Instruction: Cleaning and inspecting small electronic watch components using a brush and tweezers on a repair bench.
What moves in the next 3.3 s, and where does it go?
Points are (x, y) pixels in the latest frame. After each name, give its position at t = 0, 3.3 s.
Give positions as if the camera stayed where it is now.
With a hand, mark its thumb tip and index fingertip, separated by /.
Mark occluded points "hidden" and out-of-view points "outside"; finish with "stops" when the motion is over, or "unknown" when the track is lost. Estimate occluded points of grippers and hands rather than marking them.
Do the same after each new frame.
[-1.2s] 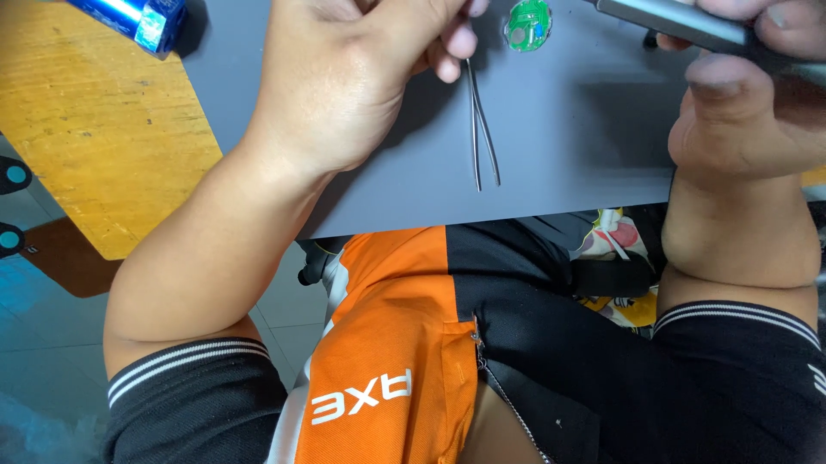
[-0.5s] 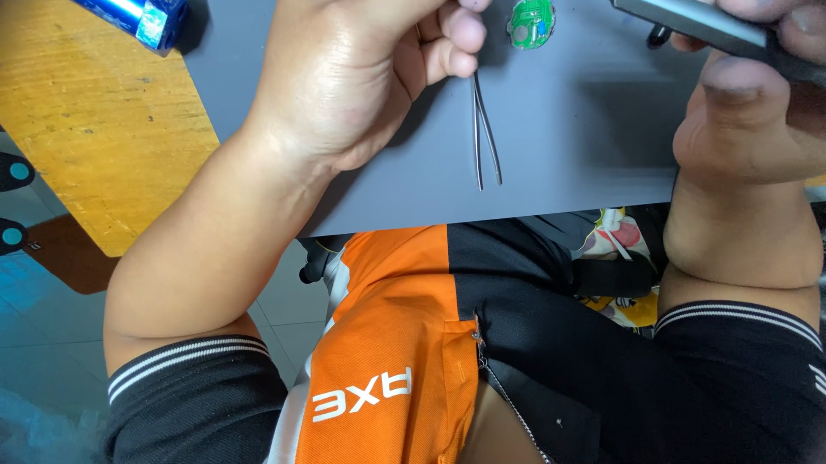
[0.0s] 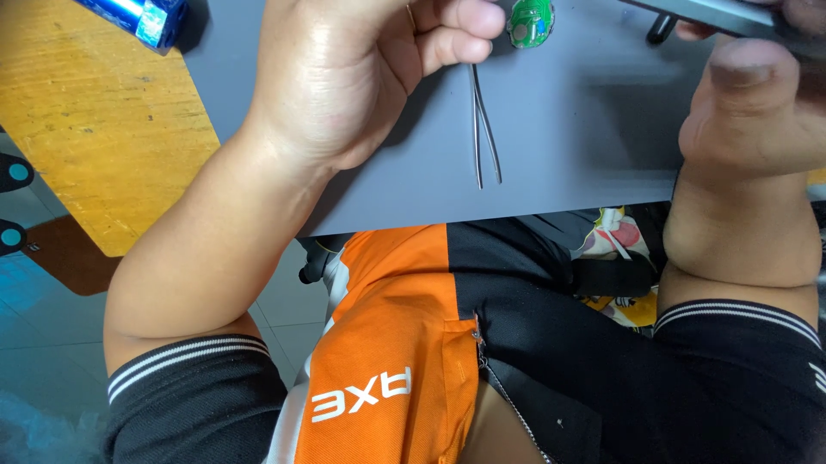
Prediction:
gray pen-shaped soldering iron: (729, 15) (712, 66)
left hand: outside (521, 107)/(512, 35)
right hand: (740, 68)/(783, 10) (634, 77)/(702, 43)

